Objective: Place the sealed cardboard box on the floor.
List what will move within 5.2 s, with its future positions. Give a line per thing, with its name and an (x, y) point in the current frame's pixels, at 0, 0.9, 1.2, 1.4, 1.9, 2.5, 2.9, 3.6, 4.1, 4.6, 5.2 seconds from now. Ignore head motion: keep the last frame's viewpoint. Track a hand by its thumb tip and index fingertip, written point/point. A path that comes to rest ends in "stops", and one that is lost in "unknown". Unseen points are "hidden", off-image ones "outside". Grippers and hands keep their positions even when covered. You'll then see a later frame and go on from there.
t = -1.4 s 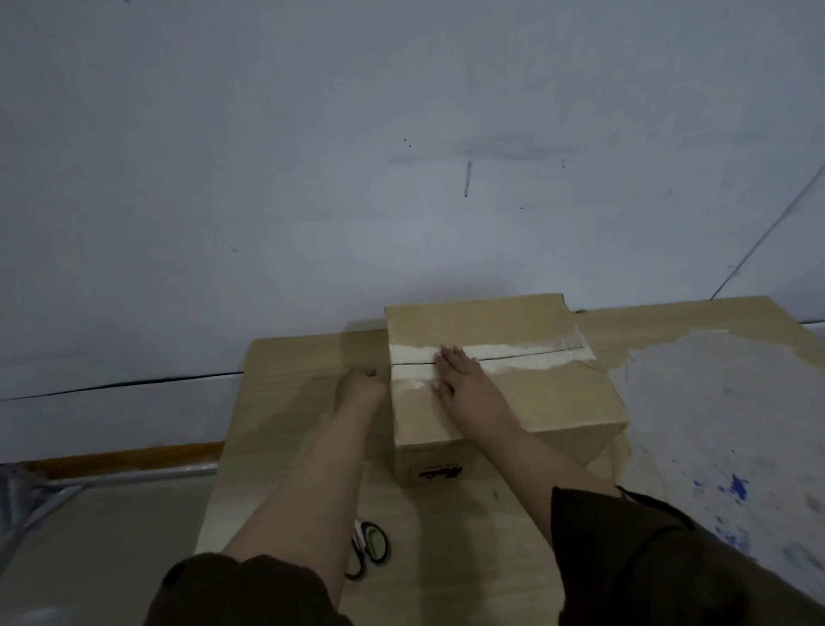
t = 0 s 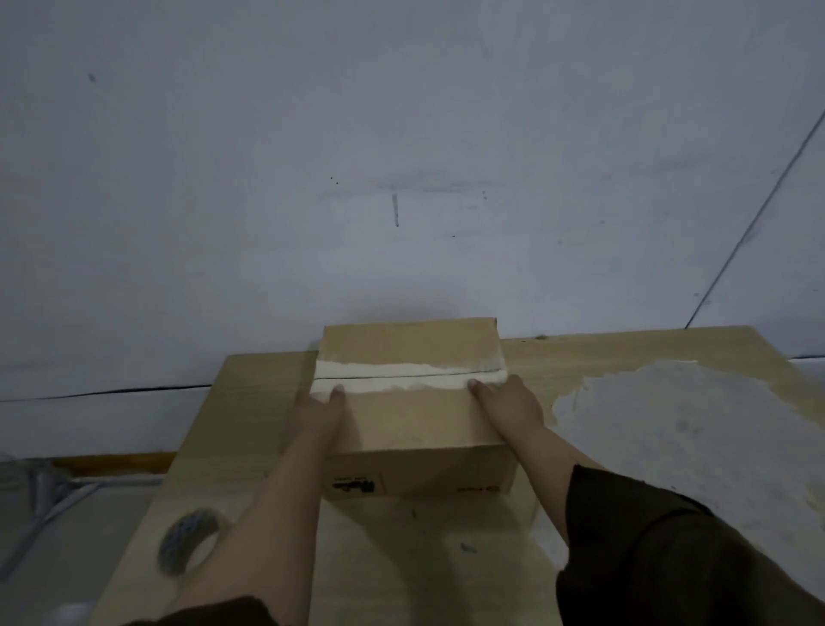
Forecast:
sealed brown cardboard box: (412, 403) (177, 355) outside outside outside outside outside outside outside outside outside
left hand: (337, 385)/(306, 399) (47, 336)/(25, 372) outside outside outside outside outside outside outside outside outside
right hand: (471, 377)/(501, 381) (259, 285)/(298, 297) (104, 275)/(153, 285) (6, 287)/(62, 296) outside outside outside outside outside outside outside/(4, 446)

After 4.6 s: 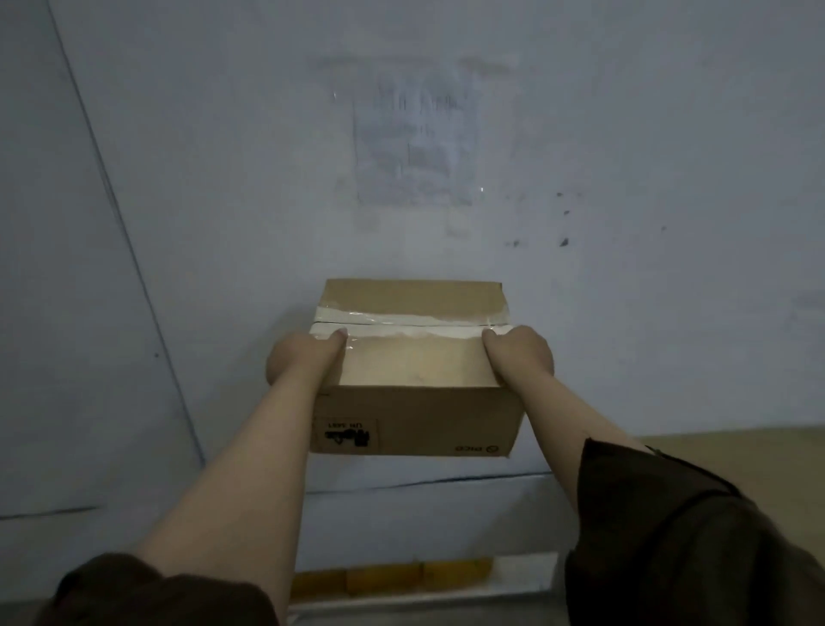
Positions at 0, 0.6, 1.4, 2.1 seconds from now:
sealed brown cardboard box: (412, 365) (435, 532) outside outside
left hand: (342, 326)/(313, 345) (378, 521)/(353, 537) outside outside
right hand: (492, 328)/(498, 345) (500, 515)/(506, 522) outside outside

